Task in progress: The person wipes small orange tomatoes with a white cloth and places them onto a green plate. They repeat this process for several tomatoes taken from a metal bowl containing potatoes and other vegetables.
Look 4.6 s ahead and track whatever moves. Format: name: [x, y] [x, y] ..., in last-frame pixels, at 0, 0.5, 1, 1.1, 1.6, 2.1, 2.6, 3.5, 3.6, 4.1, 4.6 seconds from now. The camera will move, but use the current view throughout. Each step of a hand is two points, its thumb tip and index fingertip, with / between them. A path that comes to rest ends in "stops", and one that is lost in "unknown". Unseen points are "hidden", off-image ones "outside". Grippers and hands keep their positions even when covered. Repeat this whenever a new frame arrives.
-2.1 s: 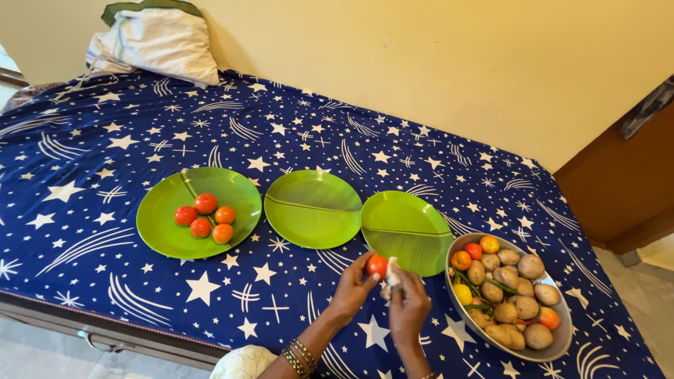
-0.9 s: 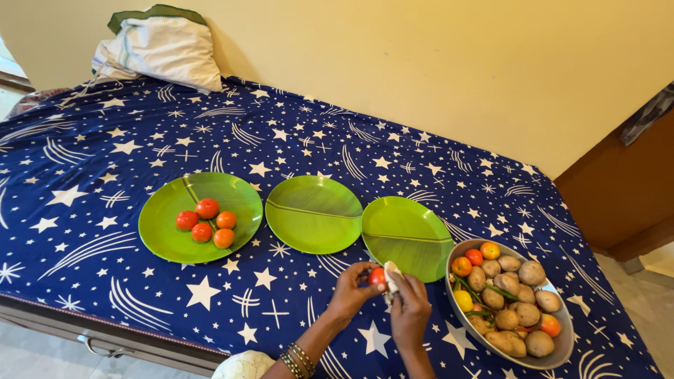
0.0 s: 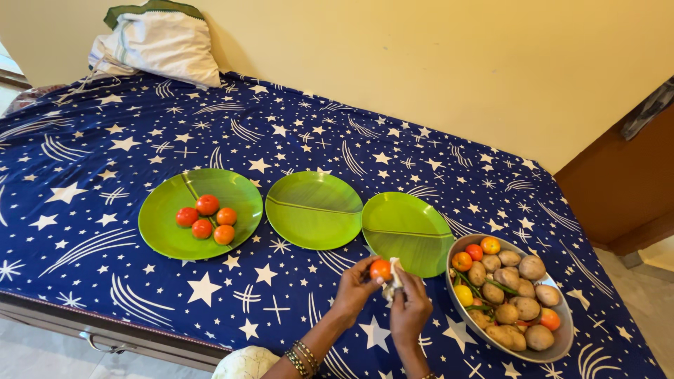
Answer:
small orange-red tomato: [380, 271] [376, 270] [373, 267] [371, 266] [376, 268] [377, 268] [373, 269] [365, 262] [366, 264] [383, 275] [384, 276]
small white cloth: [394, 278] [390, 279] [391, 274] [383, 272] [391, 276] [390, 277] [387, 274] [378, 284] [379, 283] [395, 285] [396, 286]
left hand: [385, 280]/[382, 259] [375, 269]/[378, 263] [368, 265]/[372, 263] [371, 268]/[376, 266] [373, 266]/[381, 260] [375, 269]/[372, 268] [381, 278]/[377, 259] [367, 267]/[361, 261] [369, 269]/[363, 262] [385, 280]/[383, 266] [384, 287]/[382, 265]
right hand: [397, 285]/[396, 266] [394, 287]/[393, 267] [394, 284]/[393, 268] [387, 287]/[382, 271] [394, 287]/[391, 267] [392, 287]/[392, 268] [389, 286]/[385, 272] [382, 289]/[382, 268] [384, 288]/[384, 267] [398, 281]/[398, 266] [398, 283]/[397, 265]

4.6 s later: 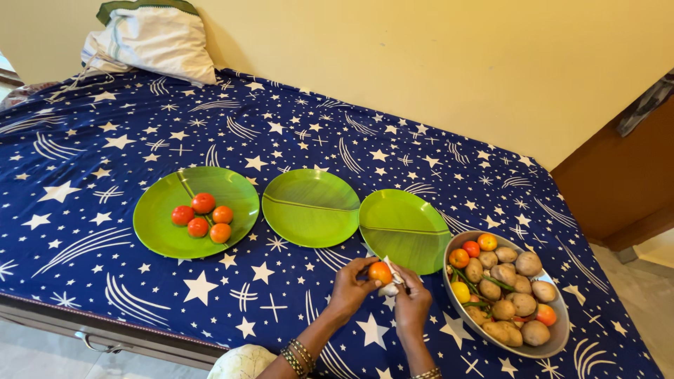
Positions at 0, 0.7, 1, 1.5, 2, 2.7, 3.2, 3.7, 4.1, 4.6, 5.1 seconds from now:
small orange-red tomato: [380, 274] [380, 273] [371, 269] [370, 265] [376, 266] [372, 268] [376, 264] [368, 265] [370, 265] [368, 265] [365, 263]
small white cloth: [392, 283] [392, 284] [380, 271] [382, 278] [384, 285] [384, 278] [387, 283] [383, 275] [386, 274] [385, 273] [376, 267]
left hand: [380, 284]/[377, 262] [377, 275]/[380, 262] [377, 279]/[379, 258] [375, 276]/[371, 254] [375, 272]/[374, 256] [381, 280]/[374, 262] [374, 270]/[374, 256] [363, 260]/[365, 268] stops
right hand: [394, 280]/[393, 263] [391, 279]/[392, 263] [383, 287]/[380, 269] [387, 285]/[388, 263] [386, 283]/[389, 265] [386, 286]/[387, 264] [390, 281]/[392, 263] [385, 286]/[386, 265] [390, 284]/[389, 264] [388, 287]/[387, 267] [381, 289]/[373, 270]

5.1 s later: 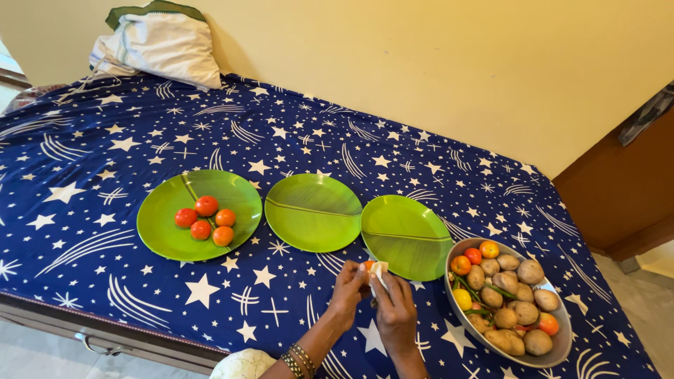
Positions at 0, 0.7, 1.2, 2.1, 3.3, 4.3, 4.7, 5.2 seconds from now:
small orange-red tomato: [366, 268] [384, 281] [376, 277] [384, 274] [382, 277] [378, 281] [371, 271] [370, 270]
small white cloth: [378, 273] [394, 287] [388, 279] [393, 288] [393, 292] [394, 281] [383, 277] [384, 283]
left hand: [362, 265]/[366, 273] [376, 277]/[383, 273] [385, 288]/[380, 259] [386, 282]/[381, 261] [381, 283]/[379, 260] [386, 290]/[384, 271] [377, 286]/[374, 261] [381, 274]/[378, 264]
right hand: [383, 295]/[375, 275] [396, 284]/[396, 268] [392, 290]/[389, 271] [393, 288]/[398, 268] [395, 284]/[396, 268] [395, 287]/[396, 271] [386, 291]/[387, 273] [387, 293]/[390, 271]

